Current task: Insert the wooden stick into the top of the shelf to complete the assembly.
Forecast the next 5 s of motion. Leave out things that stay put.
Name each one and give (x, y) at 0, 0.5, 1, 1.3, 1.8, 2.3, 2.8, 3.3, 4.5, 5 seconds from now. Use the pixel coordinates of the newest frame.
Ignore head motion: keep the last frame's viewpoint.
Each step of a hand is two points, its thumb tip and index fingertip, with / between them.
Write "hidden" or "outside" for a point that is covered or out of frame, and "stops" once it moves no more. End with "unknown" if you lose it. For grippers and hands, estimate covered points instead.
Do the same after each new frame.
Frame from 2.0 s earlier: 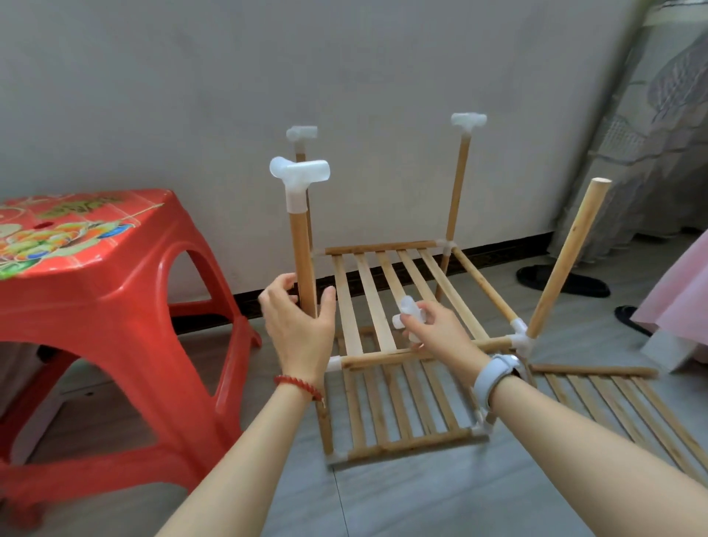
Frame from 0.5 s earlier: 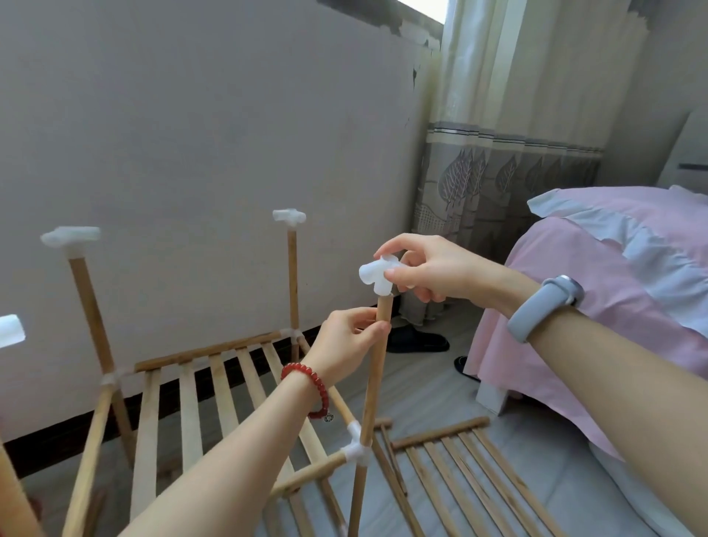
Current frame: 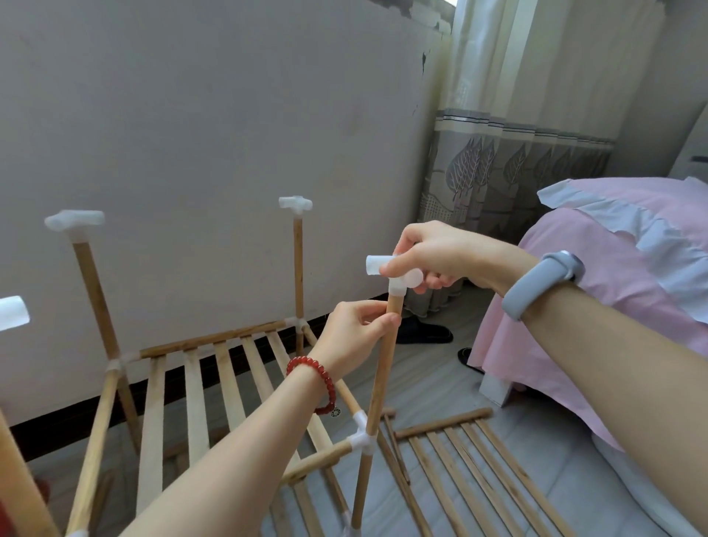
slatted wooden shelf panel: (478, 474) (478, 474) (478, 474) (478, 474) (478, 474) outside outside (525, 306) (217, 191) (168, 165)
left hand: (396, 312)/(402, 308) (394, 313)/(403, 307) (376, 394)/(384, 369) (377, 412)/(372, 378) outside outside outside (503, 324)/(510, 300) outside outside
right hand: (380, 270)/(392, 264) (365, 254)/(398, 269) (380, 308)/(376, 308) (391, 337)/(382, 335) outside outside outside (566, 315)/(579, 301) (332, 171)/(322, 180) (273, 108)/(283, 139)

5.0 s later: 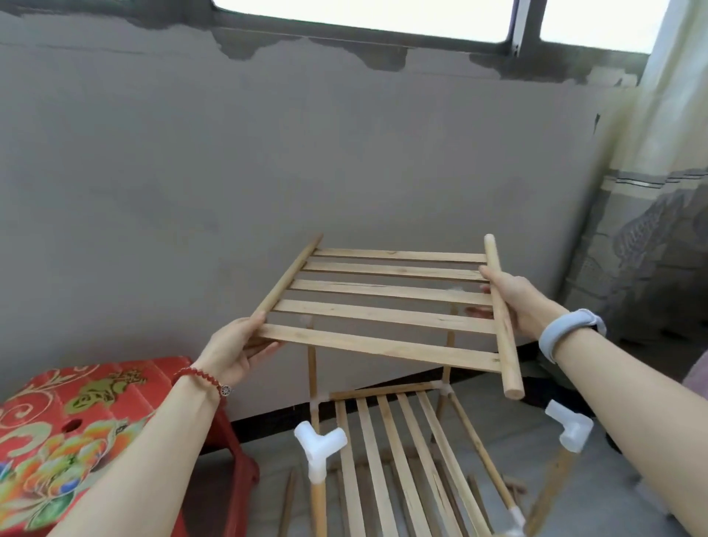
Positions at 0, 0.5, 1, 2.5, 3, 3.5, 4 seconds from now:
slatted wooden shelf panel: (387, 297) (368, 268) (399, 333) (438, 370) (425, 373) (425, 386) (427, 437)
left hand: (267, 314)/(274, 322) (327, 286)/(327, 289) (334, 320)/(340, 326) (309, 415)/(328, 413) (303, 414)/(323, 417) (317, 408)/(339, 408) (320, 402)/(337, 394)
right hand: (476, 268)/(478, 283) (465, 282)/(451, 299) (431, 400)/(415, 378) (436, 421)/(405, 407) (407, 426)/(379, 413) (422, 425)/(405, 414) (421, 427)/(403, 399)

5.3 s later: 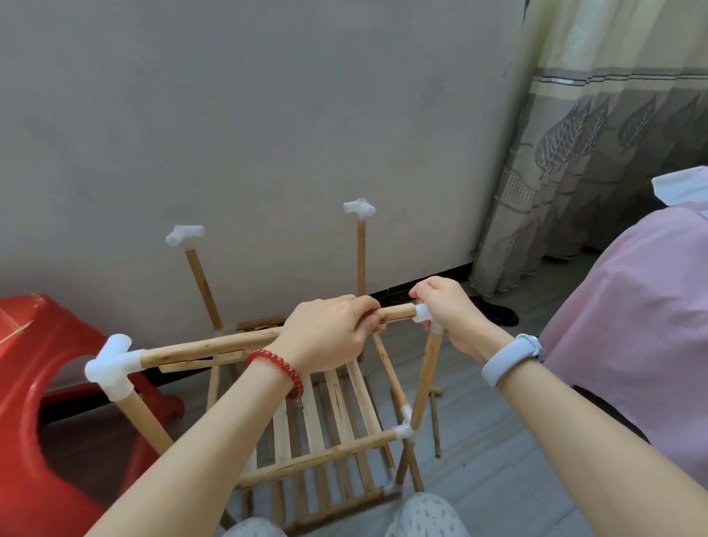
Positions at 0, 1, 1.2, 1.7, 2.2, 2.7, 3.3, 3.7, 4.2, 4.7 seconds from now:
white plastic corner connector: (426, 314) (437, 257) (441, 231) stops
slatted wooden shelf panel: (271, 341) (315, 333) (269, 343) (401, 312) (380, 347) (412, 314) (432, 308) (417, 265) (414, 264) (420, 264)
wooden shelf frame: (315, 426) (315, 426) (302, 419) (353, 394) (349, 390) (373, 375) (374, 391) (379, 380) (379, 380) (390, 390)
left hand: (378, 308)/(383, 305) (306, 306)/(307, 287) (212, 326)/(206, 343) (365, 350)/(376, 319) (237, 277)/(230, 247) (291, 291)/(276, 262) (286, 292)/(307, 297) (262, 304)/(273, 288) (271, 297)/(277, 284) (300, 311)/(315, 294)
right hand: (420, 286)/(407, 294) (381, 280)/(374, 288) (287, 328)/(292, 332) (432, 264)/(428, 280) (325, 345)/(358, 348) (458, 330)/(462, 332) (391, 372)/(394, 368) (349, 299)/(345, 287) (346, 293)/(344, 284) (362, 303)/(355, 297)

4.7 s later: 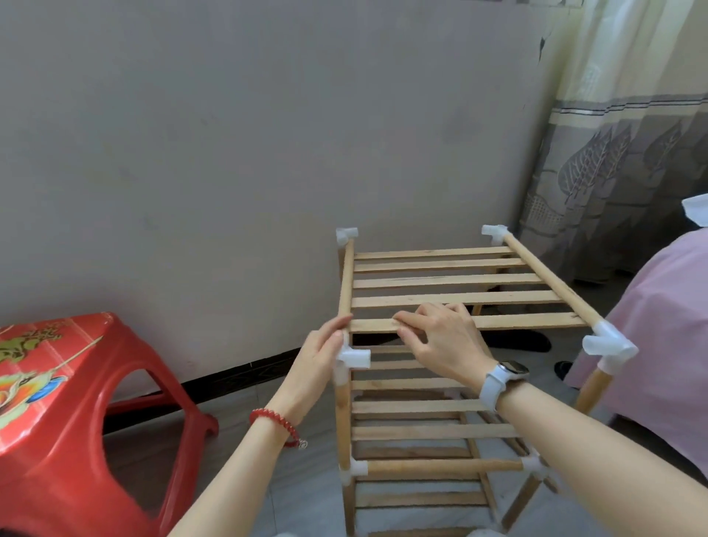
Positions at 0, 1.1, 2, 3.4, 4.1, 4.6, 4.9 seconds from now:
slatted wooden shelf panel: (451, 283) (473, 299) (477, 294) (477, 296) (387, 275) stops
wooden shelf frame: (426, 404) (458, 426) (453, 425) (454, 433) (441, 406) (397, 387) (384, 392)
left hand: (342, 326)/(356, 311) (453, 360)/(422, 352) (352, 325)/(366, 338) (374, 332)/(378, 336) (334, 301)/(336, 299) (307, 288)/(283, 280) (339, 291)/(326, 277)
right hand: (398, 320)/(390, 314) (527, 380)/(493, 359) (404, 349)/(394, 334) (432, 360)/(427, 351) (574, 326)/(557, 337) (487, 314)/(470, 310) (459, 313)/(447, 300)

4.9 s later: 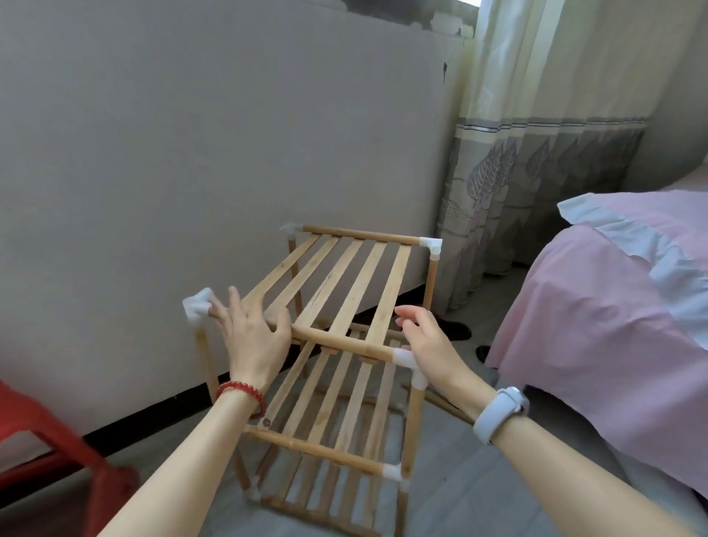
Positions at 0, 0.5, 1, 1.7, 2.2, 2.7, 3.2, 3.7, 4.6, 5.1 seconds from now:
white plastic corner connector: (431, 246) (431, 246) (431, 246) (431, 246) (431, 246) (431, 246) (431, 246) (431, 246) (431, 246) (434, 293)
slatted wooden shelf panel: (332, 286) (332, 286) (332, 286) (332, 286) (332, 286) (332, 286) (332, 286) (332, 286) (332, 286) (295, 307)
wooden shelf frame: (332, 404) (331, 405) (331, 405) (331, 405) (331, 405) (376, 394) (355, 408) stops
round wooden stick: (446, 406) (446, 406) (446, 406) (445, 411) (472, 324) (436, 296) (433, 319) (415, 328) (400, 342) (386, 362)
left hand: (281, 307)/(265, 293) (396, 291)/(390, 283) (463, 387)/(457, 377) (436, 465)/(427, 456) (456, 370)/(450, 363) (421, 327)/(406, 327) (330, 404)/(349, 380) (299, 386)/(302, 351) (351, 335)/(341, 314) (413, 292)/(426, 261)
right hand: (403, 317)/(390, 305) (427, 322)/(411, 324) (505, 404)/(495, 404) (469, 443)/(467, 439) (481, 373)/(486, 369) (459, 315)/(448, 295) (414, 342)/(393, 334) (389, 354)/(367, 345) (446, 269)/(440, 258) (447, 283)/(437, 293)

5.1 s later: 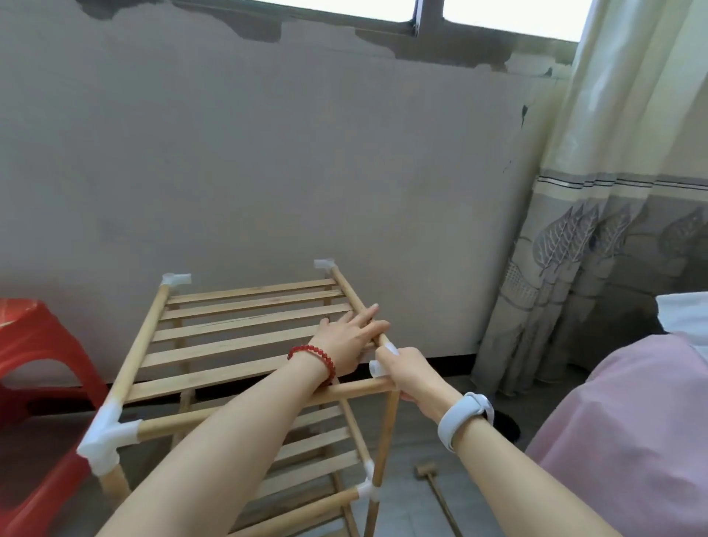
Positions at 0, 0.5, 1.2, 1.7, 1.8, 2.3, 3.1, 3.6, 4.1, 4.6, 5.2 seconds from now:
white plastic corner connector: (382, 360) (399, 367) (398, 365) (394, 369) (393, 369) (390, 371) (367, 382) (262, 423) (264, 417) (240, 421) (211, 427)
slatted wooden shelf panel: (243, 328) (239, 333) (239, 328) (239, 328) (239, 328) (239, 328) (239, 328) (239, 328) (224, 328) (232, 327) (232, 322)
wooden shelf frame: (288, 454) (288, 454) (288, 454) (288, 454) (288, 454) (288, 454) (288, 454) (236, 465) (229, 478) (249, 470) (252, 470)
round wooden stick: (249, 410) (249, 410) (261, 406) (253, 403) (255, 402) (249, 402) (229, 399) (132, 391) (137, 395) (136, 389) (119, 380)
left hand: (359, 351)/(388, 320) (343, 339)/(373, 324) (371, 388)/(366, 389) (366, 379)/(362, 377) (365, 378)/(361, 376) (362, 373)/(359, 375) (351, 381)/(347, 382) (229, 390)/(223, 422) (276, 411)/(252, 422) (259, 427)/(241, 431) (200, 367)/(203, 407)
right hand: (379, 351)/(370, 359) (394, 360)/(408, 374) (393, 346)/(384, 355) (392, 342)/(384, 358) (392, 343)/(385, 359) (389, 341)/(385, 356) (366, 347)/(380, 336) (310, 353)/(302, 376) (284, 360)/(280, 383) (270, 369)/(268, 404) (272, 334)/(273, 358)

